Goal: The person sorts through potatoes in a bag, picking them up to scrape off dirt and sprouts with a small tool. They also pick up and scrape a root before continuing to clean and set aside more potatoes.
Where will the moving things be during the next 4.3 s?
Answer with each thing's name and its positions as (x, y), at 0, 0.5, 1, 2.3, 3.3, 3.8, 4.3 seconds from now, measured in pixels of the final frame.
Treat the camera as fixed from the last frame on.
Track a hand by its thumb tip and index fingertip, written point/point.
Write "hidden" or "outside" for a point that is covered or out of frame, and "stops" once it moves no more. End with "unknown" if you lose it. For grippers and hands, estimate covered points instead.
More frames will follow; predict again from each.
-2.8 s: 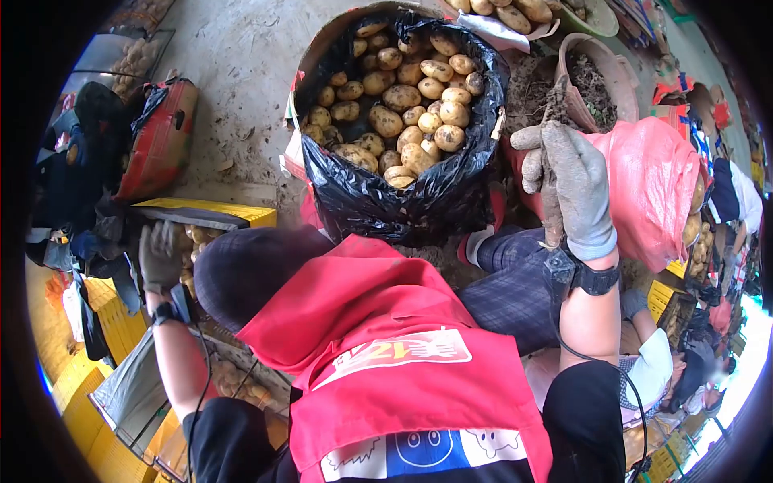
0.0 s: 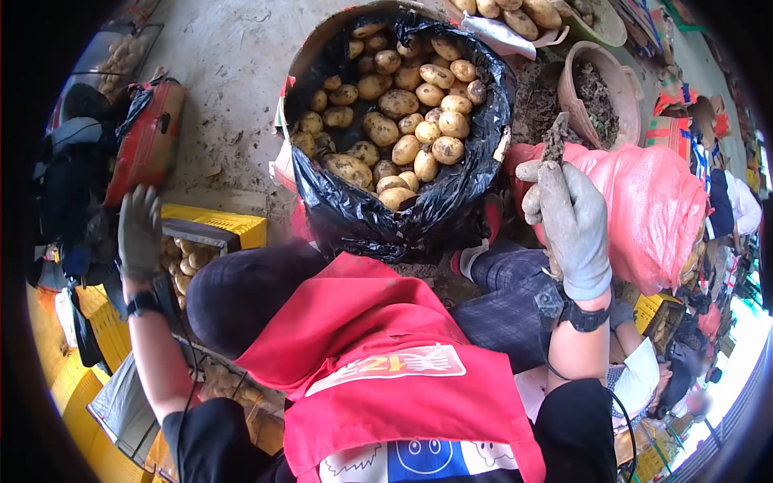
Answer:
muddy wooden-handled knife: (552, 191) (554, 148) (558, 141) (584, 296) (573, 209) (530, 120) (529, 163)
potato with a whitish rotten patch: hidden hidden hidden (565, 238) (574, 144) hidden hidden
round golden potato: hidden hidden hidden (418, 202) (345, 126) (346, 118) (390, 165)
left hand: (145, 213)/(150, 191) (397, 205)/(409, 179) (395, 205)/(406, 192) (380, 176)/(466, 178) (307, 92)/(380, 90) (320, 120)/(359, 96) (414, 205)/(397, 135)
right hand: (547, 166)/(526, 175) (540, 141)/(533, 148) (554, 134)/(539, 139) (603, 270)/(554, 221) (614, 127)/(579, 128) (528, 74)/(512, 81) (515, 179)/(507, 171)

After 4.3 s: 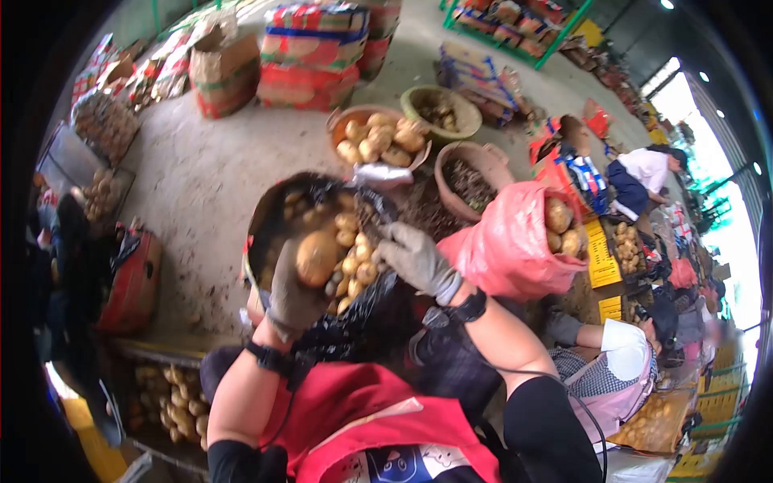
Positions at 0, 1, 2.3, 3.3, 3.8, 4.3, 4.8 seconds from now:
muddy wooden-handled knife: (384, 239) (362, 265) (357, 267) (385, 246) (385, 248) (383, 255) (389, 232)
round golden potato: (316, 257) (337, 254) (342, 255) (336, 254) (345, 253) (347, 260) (159, 335)
left hand: (331, 272)/(317, 244) (353, 276)/(352, 255) (358, 276)/(356, 255) (351, 266)/(348, 242) (361, 270)/(343, 229) (364, 278)/(334, 228) (164, 348)/(149, 316)
right hand: (380, 249)/(376, 249) (365, 269)/(378, 269) (365, 268)/(379, 272) (379, 253)/(391, 256) (384, 256)/(395, 259) (381, 261)/(394, 263) (388, 242)/(389, 251)

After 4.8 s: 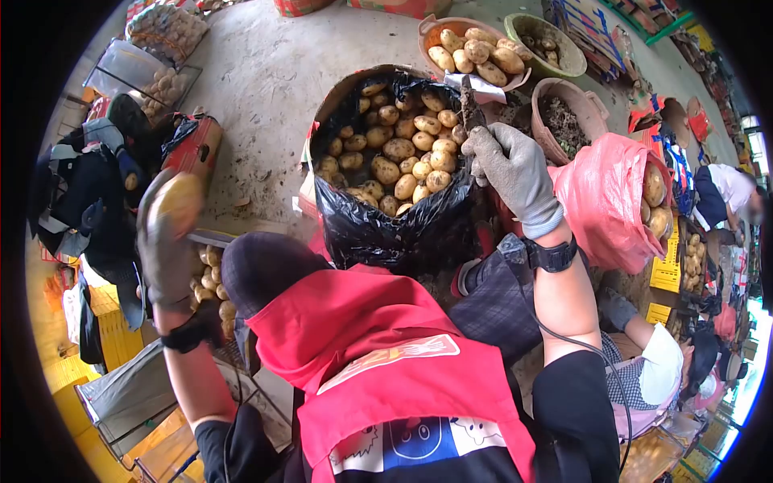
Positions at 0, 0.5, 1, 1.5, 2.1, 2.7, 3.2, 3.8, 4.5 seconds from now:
muddy wooden-handled knife: (475, 127) (470, 145) (507, 106) (518, 113) (493, 146) (433, 174) (455, 166) (489, 176) (457, 162)
oval pale yellow potato: (444, 147) (444, 147) (444, 147) (446, 151) (459, 117) (433, 140) (426, 161) (441, 141) (426, 135)
left hand: (178, 219)/(172, 185) (171, 277)/(181, 263) (405, 133)/(402, 122) (454, 159)/(449, 150) (444, 144)/(452, 102) (438, 171)/(429, 127) (428, 187)/(423, 142) (445, 171)/(423, 111) (428, 165)/(421, 121)
right hand: (471, 136)/(469, 150) (471, 150)/(474, 160) (499, 107)/(493, 122) (505, 119)/(506, 120) (488, 141)/(481, 131) (437, 170)/(453, 178) (456, 170)/(469, 177) (465, 146)/(461, 163) (453, 163)/(464, 174)

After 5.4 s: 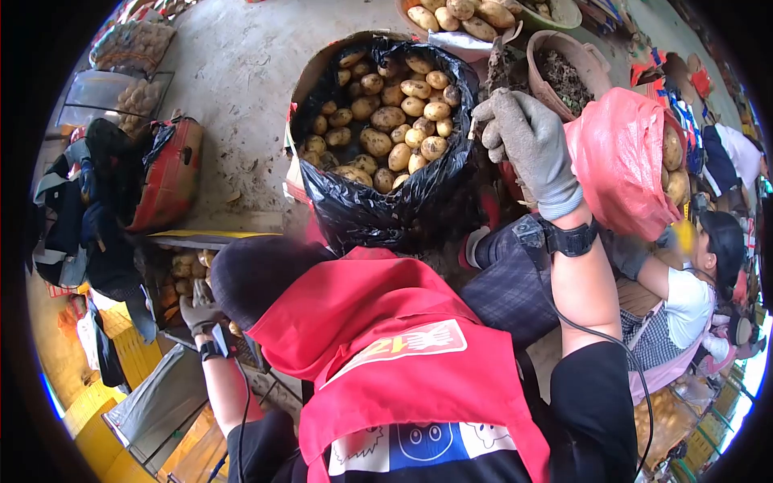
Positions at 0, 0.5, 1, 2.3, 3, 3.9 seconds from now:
muddy wooden-handled knife: (501, 106) (492, 76) (498, 64) (400, 174) (435, 117) (442, 115)
large long potato: (353, 176) (353, 176) (360, 177) (376, 123) (378, 116) (387, 123)
left hand: (180, 292)/(196, 277) (336, 124)/(340, 114) (351, 175)/(372, 170) (345, 100)/(389, 102) (341, 107)/(382, 99) (400, 153)/(385, 110)
right hand: (494, 96)/(480, 115) (486, 87)/(483, 97) (488, 60)/(486, 77) (405, 180)/(429, 177) (402, 128)/(406, 113) (433, 129)/(452, 138)

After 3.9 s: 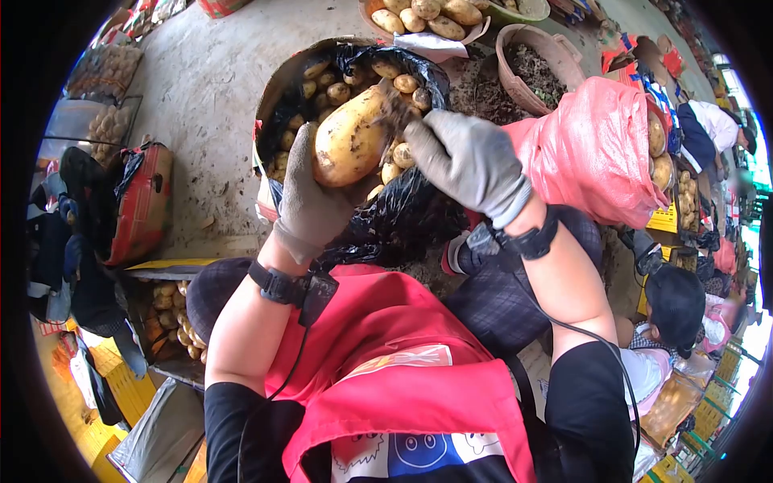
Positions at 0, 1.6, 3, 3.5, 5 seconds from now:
muddy wooden-handled knife: (413, 123) (414, 138) (444, 108) (392, 172) (439, 150)
large long potato: (354, 136) (135, 263) hidden hidden hidden
large plump potato: hidden (317, 175) (344, 116) (371, 151) (348, 145)
left hand: (371, 168)/(351, 122) (161, 268)/(145, 256) (332, 155)/(328, 112) (370, 182)/(324, 114) (379, 187)/(332, 112)
right hand: (404, 139)/(426, 146) (412, 143)/(427, 149) (443, 122)/(448, 122) (396, 183)/(416, 187) (408, 141)/(411, 158)

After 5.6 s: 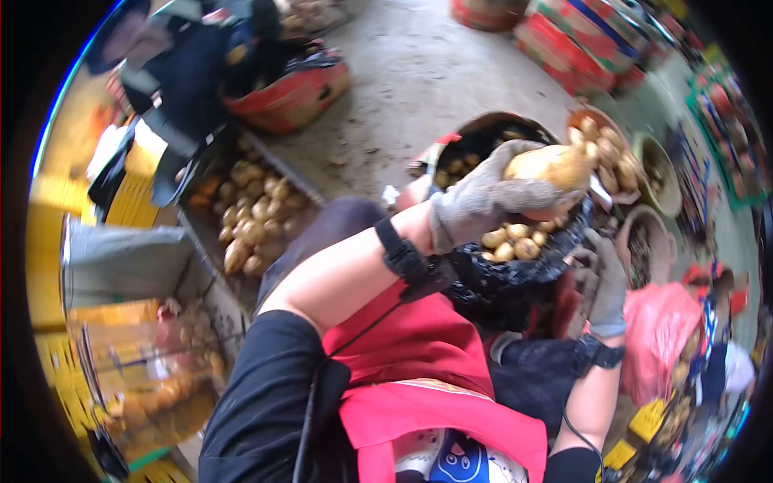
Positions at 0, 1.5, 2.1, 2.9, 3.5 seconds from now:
muddy wooden-handled knife: (582, 284) (633, 268) (624, 266) (588, 252) (575, 259)
dirt-speckled oval potato: hidden hidden (560, 211) (562, 230) (560, 236)
left hand: (553, 197)/(547, 150) (517, 236)/(532, 224) (562, 221)/(564, 207) (562, 253)/(567, 209) (560, 262)/(569, 218)
right hand: (603, 245)/(589, 233) (648, 246)/(632, 239) (637, 255)/(619, 242) (583, 264)/(577, 260) (576, 266)/(572, 271)

